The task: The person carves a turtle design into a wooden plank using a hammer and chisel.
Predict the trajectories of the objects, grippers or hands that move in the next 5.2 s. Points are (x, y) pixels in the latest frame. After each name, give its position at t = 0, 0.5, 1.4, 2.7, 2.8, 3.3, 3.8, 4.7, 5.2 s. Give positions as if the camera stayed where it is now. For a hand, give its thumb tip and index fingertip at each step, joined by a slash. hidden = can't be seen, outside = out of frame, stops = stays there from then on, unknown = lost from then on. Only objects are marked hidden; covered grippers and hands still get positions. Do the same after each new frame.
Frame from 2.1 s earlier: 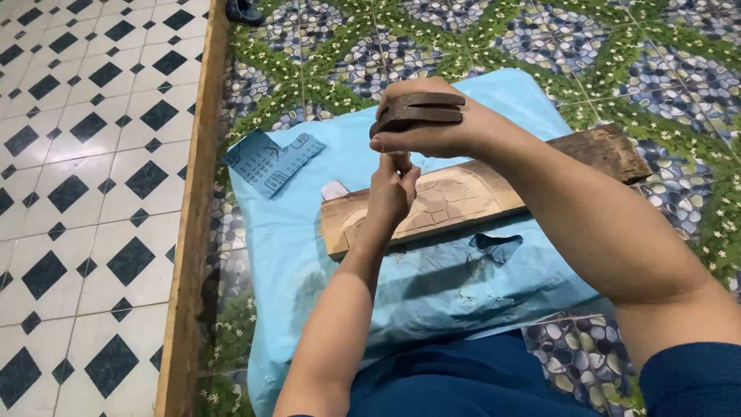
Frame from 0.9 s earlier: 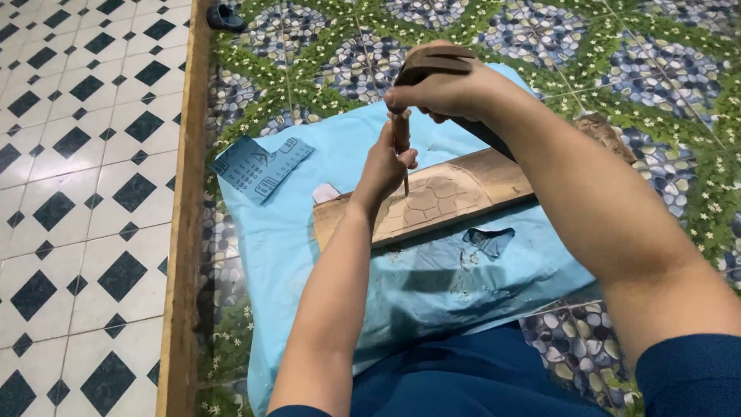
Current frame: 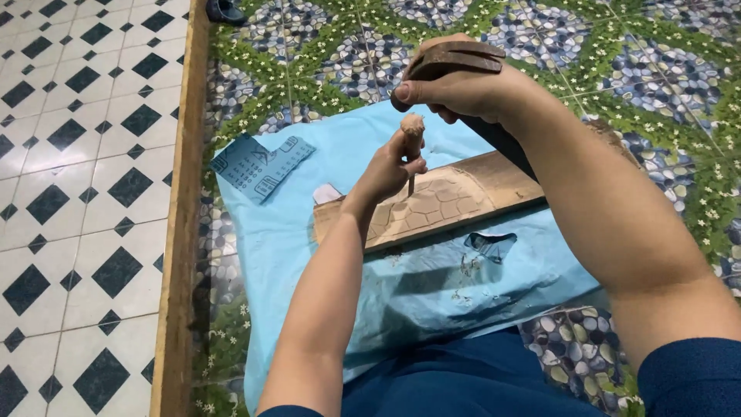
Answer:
rusty claw hammer with black handle: (463, 76) (463, 74) (465, 75) (468, 77) (484, 79) (481, 99) (489, 87) (528, 101) (511, 92)
wooden-handled chisel: (412, 151) (416, 151) (416, 154) (419, 152) (418, 150) (411, 156) (418, 154) (445, 146) (449, 149)
left hand: (424, 163)/(424, 144) (423, 165)/(426, 147) (423, 171)/(428, 152) (436, 154)/(432, 151) (432, 152)/(428, 150) (428, 152)/(425, 152) (436, 156)/(434, 154) (454, 156)/(456, 152) (463, 165)/(465, 158)
right hand: (397, 100)/(408, 88) (409, 115)/(419, 109) (417, 115)/(428, 110) (412, 101)/(428, 94) (415, 113)/(424, 112) (417, 129)/(436, 124) (431, 112)/(441, 105) (464, 121)/(467, 113) (454, 122)/(467, 128)

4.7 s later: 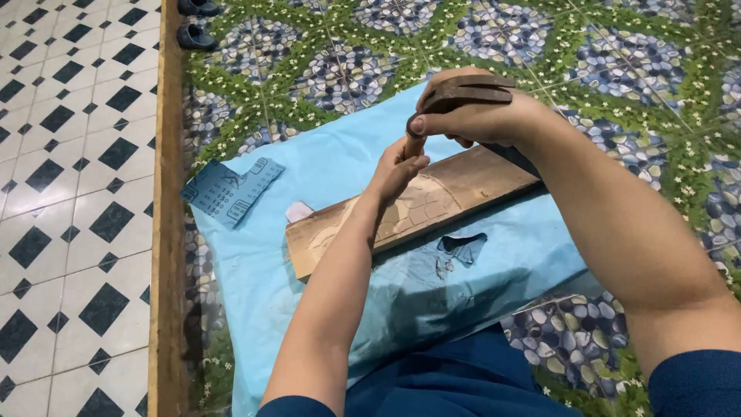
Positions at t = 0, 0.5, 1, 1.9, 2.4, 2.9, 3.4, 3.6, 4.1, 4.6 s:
rusty claw hammer with black handle: (472, 102) (458, 94) (476, 96) (452, 111) (474, 110) (492, 123) (516, 133) (516, 137) (526, 145) (532, 154)
wooden-handled chisel: (411, 151) (416, 152) (415, 153) (424, 160) (425, 159) (426, 166) (435, 171) (433, 171) stops
left hand: (420, 160)/(422, 155) (432, 166)/(433, 159) (429, 157)/(424, 157) (445, 173)/(432, 177) (458, 157)/(440, 165) (456, 170)/(431, 172) (454, 186)/(435, 185) (455, 189)/(435, 187) (455, 188)/(433, 187) (451, 184)/(433, 184)
right hand: (414, 127)/(418, 119) (407, 129)/(422, 133) (421, 121)/(422, 108) (411, 144)/(413, 138) (414, 119)/(427, 120) (434, 130)/(442, 126) (454, 127)/(458, 117) (459, 140)/(463, 128) (456, 151)/(461, 135) (480, 153)/(479, 140)

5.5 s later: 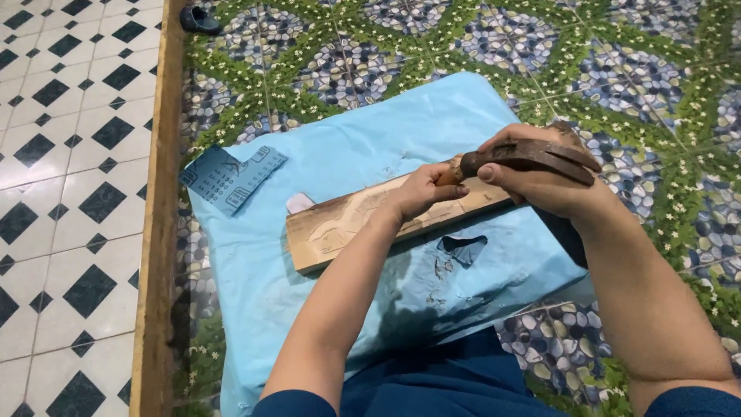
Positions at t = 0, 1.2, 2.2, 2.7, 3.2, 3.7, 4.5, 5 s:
rusty claw hammer with black handle: (538, 168) (527, 169) (499, 119) (511, 113) (526, 112) (530, 94) (521, 94) (521, 88)
wooden-handled chisel: (441, 180) (409, 159) (425, 165) (443, 158) (433, 157) (441, 156) (447, 152) (447, 150)
left hand: (470, 192)/(455, 190) (424, 153)/(417, 143) (432, 149)/(433, 169) (447, 136)/(448, 169) (432, 139)/(440, 166) (443, 144)/(454, 164) stops
right hand: (474, 164)/(480, 150) (467, 158)/(465, 143) (441, 137)/(439, 129) (457, 128)/(464, 124) (466, 117)/(472, 115) (468, 98)/(471, 97) (453, 111)/(463, 109) (456, 107)/(466, 108)

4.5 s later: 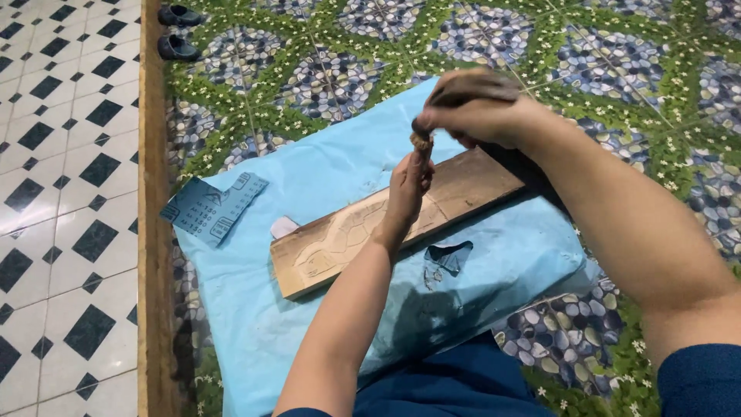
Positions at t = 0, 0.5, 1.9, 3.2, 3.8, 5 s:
rusty claw hammer with black handle: (482, 102) (482, 96) (525, 224) (490, 118) (488, 112) (477, 108)
wooden-handled chisel: (420, 162) (421, 161) (432, 157) (410, 154) (401, 162) (433, 170)
left hand: (413, 151)/(430, 168) (415, 150)/(433, 170) (419, 130)/(445, 162) (404, 145)/(417, 158) (398, 150)/(410, 151) (432, 172)/(430, 171)
right hand: (416, 125)/(427, 122) (420, 120)/(430, 120) (489, 203)/(482, 191) (436, 125)/(433, 105) (431, 115)/(430, 98) (433, 119)/(437, 113)

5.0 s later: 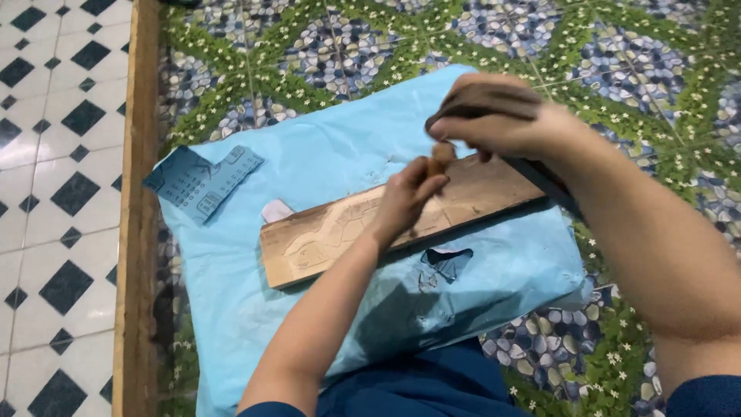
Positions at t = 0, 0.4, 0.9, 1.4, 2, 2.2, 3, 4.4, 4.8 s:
rusty claw hammer with black handle: (496, 114) (526, 119) (514, 124) (497, 126) (464, 146) (467, 152) (468, 167) (543, 276) (539, 269)
wooden-handled chisel: (438, 171) (394, 174) (416, 179) (410, 182) (413, 193) (413, 195) (415, 203) (444, 234) (445, 223)
left hand: (437, 173)/(434, 171) (406, 174)/(403, 158) (424, 188)/(425, 171) (417, 190)/(419, 170) (436, 201)/(422, 195) (440, 202)/(420, 194) (442, 211)/(424, 197) (451, 240)/(447, 229) (451, 225)/(448, 212)
right hand: (445, 120)/(450, 113) (456, 141)/(455, 117) (438, 149)/(439, 117) (443, 150)/(446, 136) (403, 175)/(409, 155) (406, 179)/(416, 158) (416, 196)/(420, 172) (526, 272)/(532, 247) (504, 255)/(509, 223)

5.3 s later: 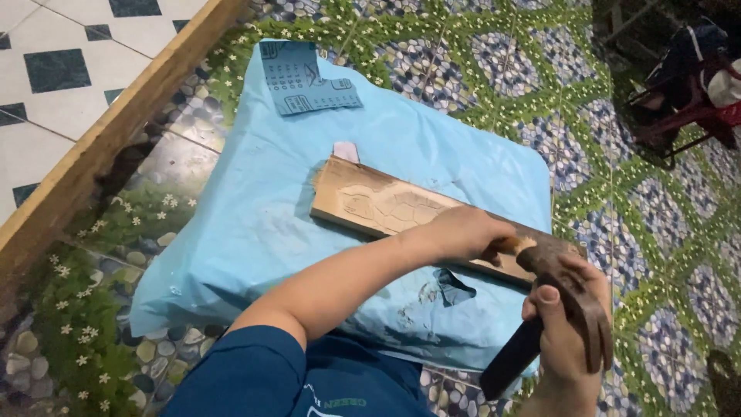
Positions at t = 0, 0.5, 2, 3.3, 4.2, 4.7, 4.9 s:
rusty claw hammer with black handle: (556, 303) (564, 298) (562, 310) (584, 294) (589, 277) (582, 268) (579, 264)
wooden-handled chisel: (502, 244) (497, 242) (488, 261) (478, 241) (484, 244) stops
left hand: (502, 247)/(493, 256) (489, 255)/(488, 249) (499, 280)/(491, 263) (487, 266)/(493, 239) (489, 260)/(499, 235) (490, 261)/(496, 246) (488, 265)/(496, 246)
right hand: (552, 285)/(574, 256) (553, 281)/(577, 256) (534, 270)/(551, 255) (551, 265)/(564, 238) (549, 246)/(563, 220) (543, 248)/(550, 222) (536, 250)/(551, 224)

